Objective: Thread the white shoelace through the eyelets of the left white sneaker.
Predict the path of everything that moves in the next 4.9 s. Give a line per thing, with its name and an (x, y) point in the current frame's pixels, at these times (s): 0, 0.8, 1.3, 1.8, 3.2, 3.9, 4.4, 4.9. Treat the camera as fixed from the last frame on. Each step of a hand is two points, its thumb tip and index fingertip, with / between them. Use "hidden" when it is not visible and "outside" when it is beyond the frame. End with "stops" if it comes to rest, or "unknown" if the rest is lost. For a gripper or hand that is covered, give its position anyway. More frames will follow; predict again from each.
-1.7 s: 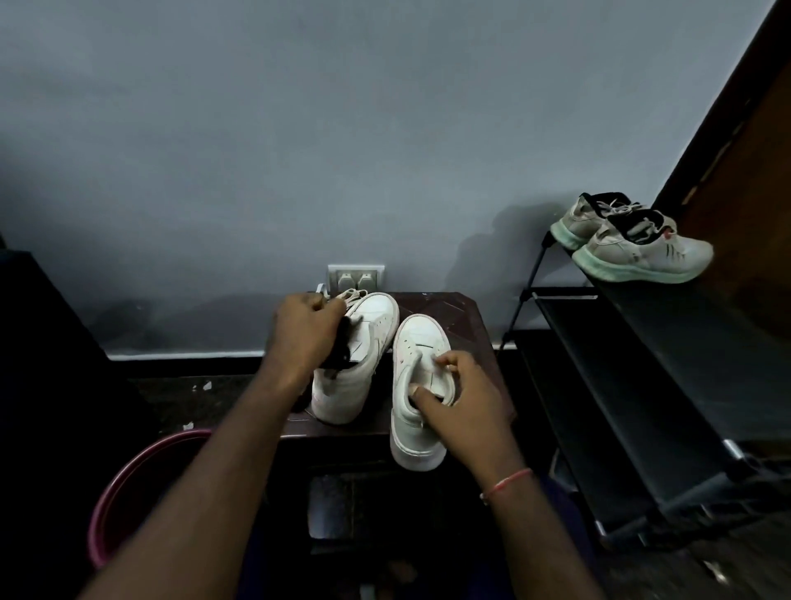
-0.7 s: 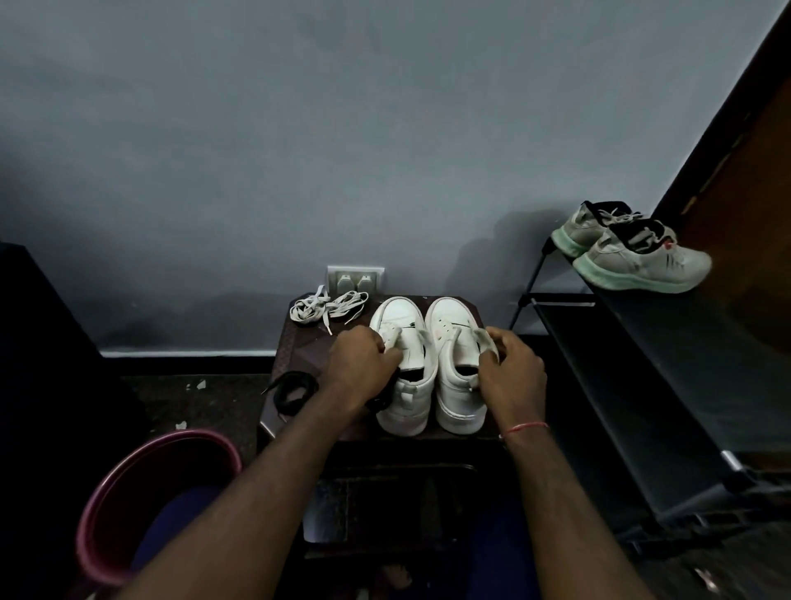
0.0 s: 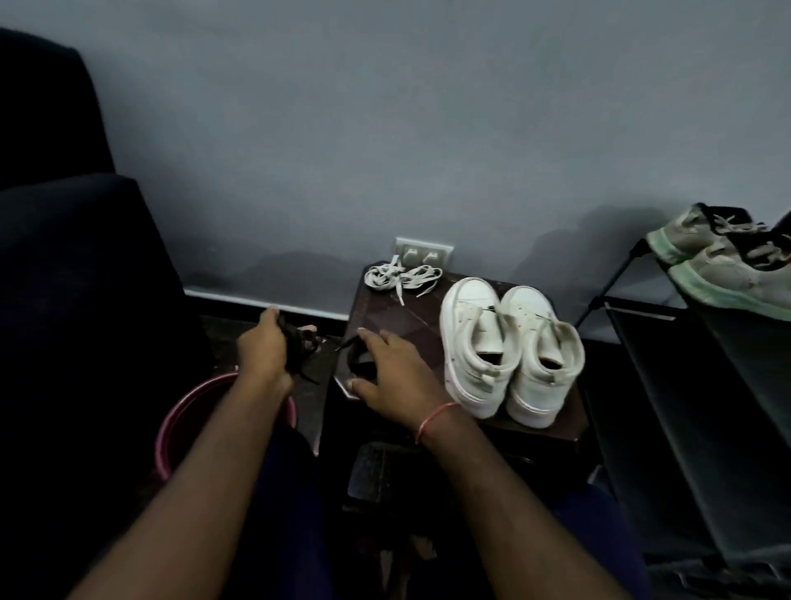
black shoelace: (295, 345) (275, 345) (214, 434) (223, 468) hidden hidden hidden hidden
black shoelace: (358, 359) (350, 354) (239, 397) (255, 435) hidden hidden hidden hidden
white shoelace: (419, 278) (419, 278) (419, 278) (419, 278) (419, 278) (400, 285) (422, 318) (409, 329)
left hand: (280, 306)/(293, 315) (288, 319)/(289, 331) (225, 425)/(229, 426) (235, 458)/(232, 465) (401, 317)/(403, 310) (387, 313)/(392, 303) (412, 335)/(422, 349) (386, 290)/(393, 303)
right hand: (350, 382)/(362, 331) (353, 360)/(341, 358) (243, 404)/(232, 401) (253, 443)/(254, 430) (401, 323)/(402, 320) (402, 297)/(405, 297) (413, 350)/(400, 354) (511, 323)/(514, 328)

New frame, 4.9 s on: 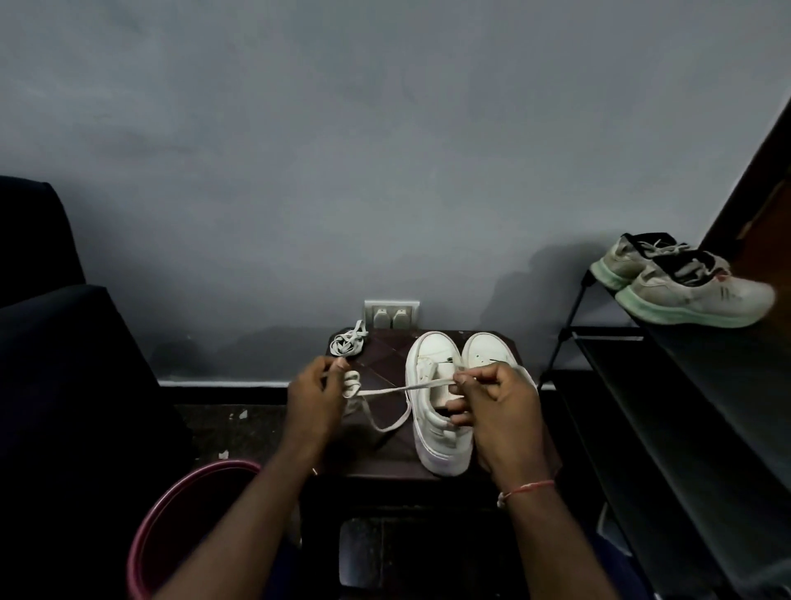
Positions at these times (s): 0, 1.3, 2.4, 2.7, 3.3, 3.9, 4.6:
white sneaker (left foot): (438, 402) (415, 469) (416, 435) (416, 433) (436, 446) stops
white shoelace: (368, 395) (341, 492) (311, 424) (331, 492) (323, 486) (320, 419) (399, 394)
left hand: (343, 360)/(350, 372) (376, 405)/(380, 415) (384, 404)/(382, 406) (387, 404)/(380, 406) (396, 405)/(387, 407) (391, 402)/(392, 402) (408, 396)/(402, 401)
right hand: (459, 376)/(462, 380) (378, 434)/(401, 421) (397, 432)/(392, 405) (397, 426)/(388, 409) (417, 376)/(403, 374) (407, 395)/(402, 396) (447, 304)/(445, 299)

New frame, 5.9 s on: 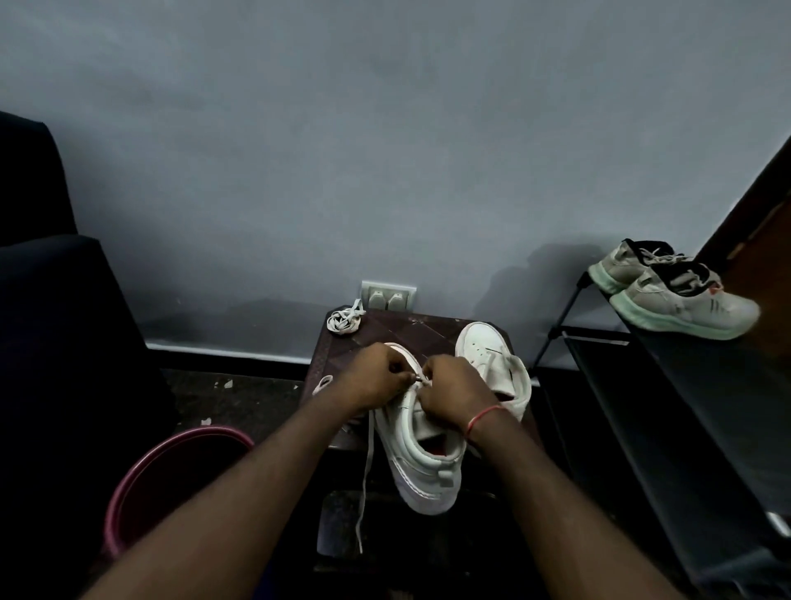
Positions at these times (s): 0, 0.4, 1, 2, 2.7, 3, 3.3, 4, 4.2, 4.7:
white sneaker (left foot): (419, 429) (412, 425) (408, 425) (400, 428) stops
white shoelace: (370, 439) (365, 442) (355, 445) (354, 444) (354, 437) (418, 357) (353, 443) (354, 443) (355, 442) (418, 368)
left hand: (411, 374)/(408, 381) (404, 363)/(404, 366) (403, 365)/(404, 370) (401, 369)/(402, 376) (403, 369)/(407, 362) (408, 369)/(409, 364) (406, 373)/(409, 366) (406, 377)/(409, 370) (410, 377)/(405, 366) (409, 377)/(409, 360)
right hand: (422, 386)/(423, 381) (431, 379)/(417, 377) (428, 389)/(413, 375) (409, 377)/(396, 377) (412, 362)/(410, 366) (480, 273)/(474, 275) (419, 376)/(426, 379) (404, 367)/(418, 382) (407, 357)/(417, 376) (426, 320)/(426, 332)

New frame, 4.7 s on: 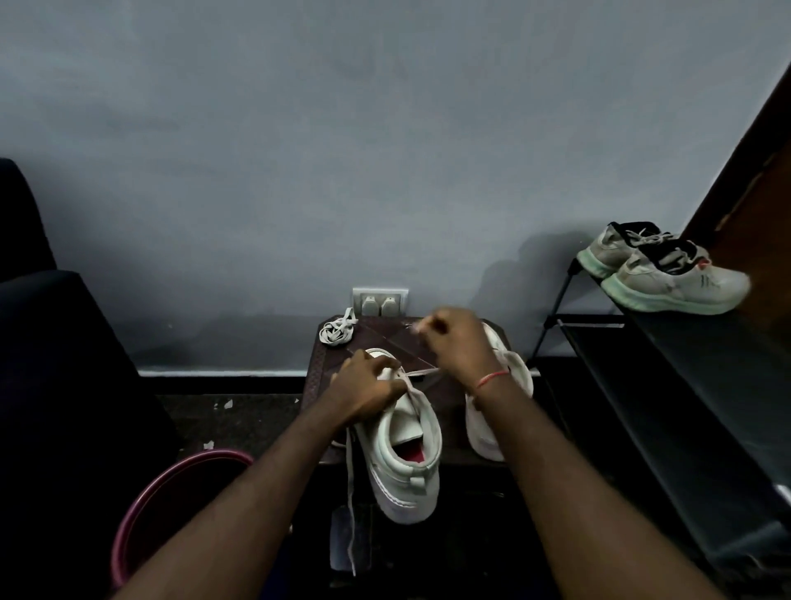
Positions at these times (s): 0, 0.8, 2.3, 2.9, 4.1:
white shoelace: (414, 374) (400, 373) (338, 387) (413, 348) (366, 306)
left hand: (405, 384)/(405, 366) (404, 380)/(404, 367) (314, 357)/(309, 373) (418, 368)/(407, 366) (358, 206)/(361, 216)
right hand: (417, 324)/(418, 336) (402, 379)/(404, 388) (451, 320)/(441, 331) (443, 283)/(433, 299) (400, 237)/(400, 227)

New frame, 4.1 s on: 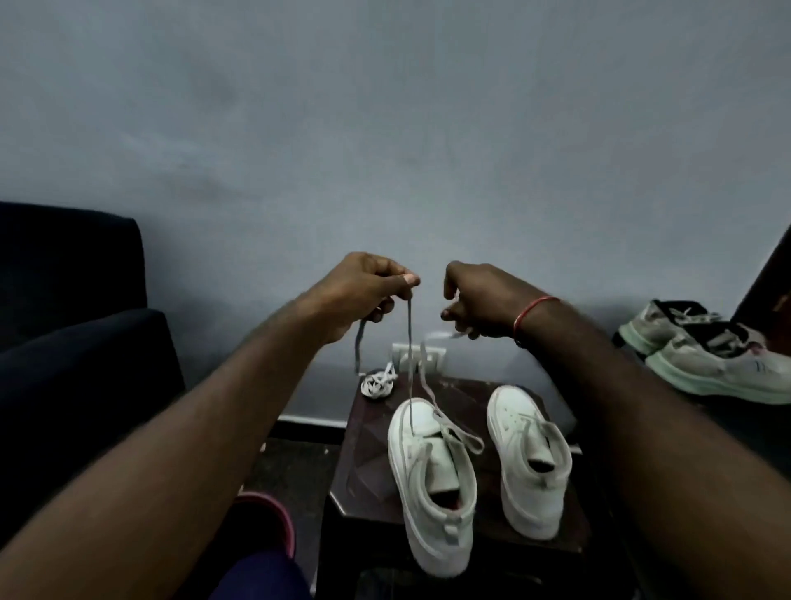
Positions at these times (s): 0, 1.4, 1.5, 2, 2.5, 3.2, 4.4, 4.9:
white sneaker (left foot): (433, 485) (434, 483) (435, 484) (431, 488) (411, 456) (446, 502) stops
white shoelace: (413, 365) (427, 440) (428, 441) (431, 445) (428, 419) (445, 448) (419, 441) (453, 256)
left hand: (414, 278)/(415, 286) (411, 428)/(393, 426) (422, 424)/(391, 427) (416, 422)/(401, 422) (401, 373)/(396, 385) (441, 439)/(429, 451) (401, 422)/(406, 442) (434, 184)/(443, 194)
right hand: (447, 306)/(447, 296) (440, 406)/(448, 423) (441, 405)/(448, 425) (439, 414)/(448, 433) (452, 415)/(456, 433) (465, 416)/(461, 434) (472, 418)/(466, 435) (470, 167)/(452, 187)

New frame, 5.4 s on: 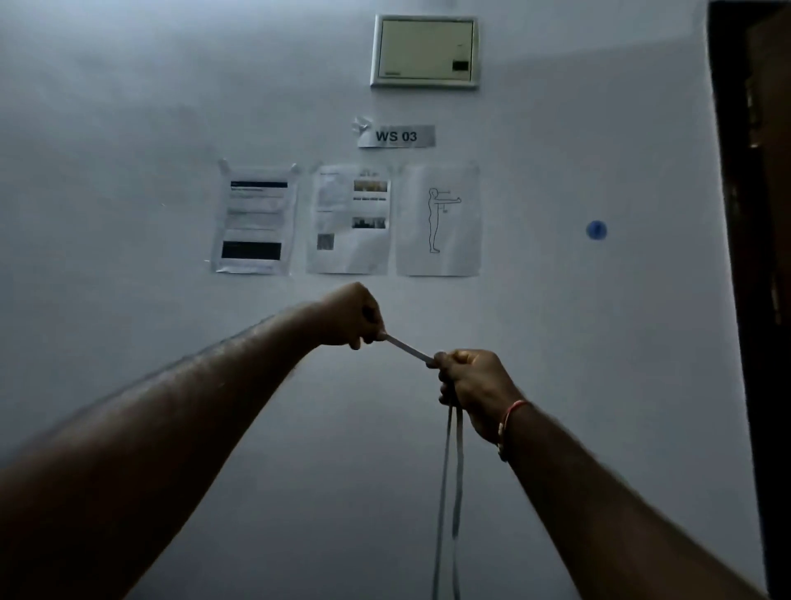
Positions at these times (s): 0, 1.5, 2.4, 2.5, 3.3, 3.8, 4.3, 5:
white shoelace: (450, 427) (453, 368) outside outside outside (441, 456) (439, 379) (400, 569)
left hand: (381, 336)/(377, 339) (451, 278)/(451, 288) outside outside outside (442, 311)/(440, 331) (444, 256)/(451, 278) (419, 346)/(414, 361)
right hand: (439, 355)/(429, 368) (453, 286)/(469, 280) outside outside outside (428, 342)/(425, 348) (445, 288)/(439, 294) outside

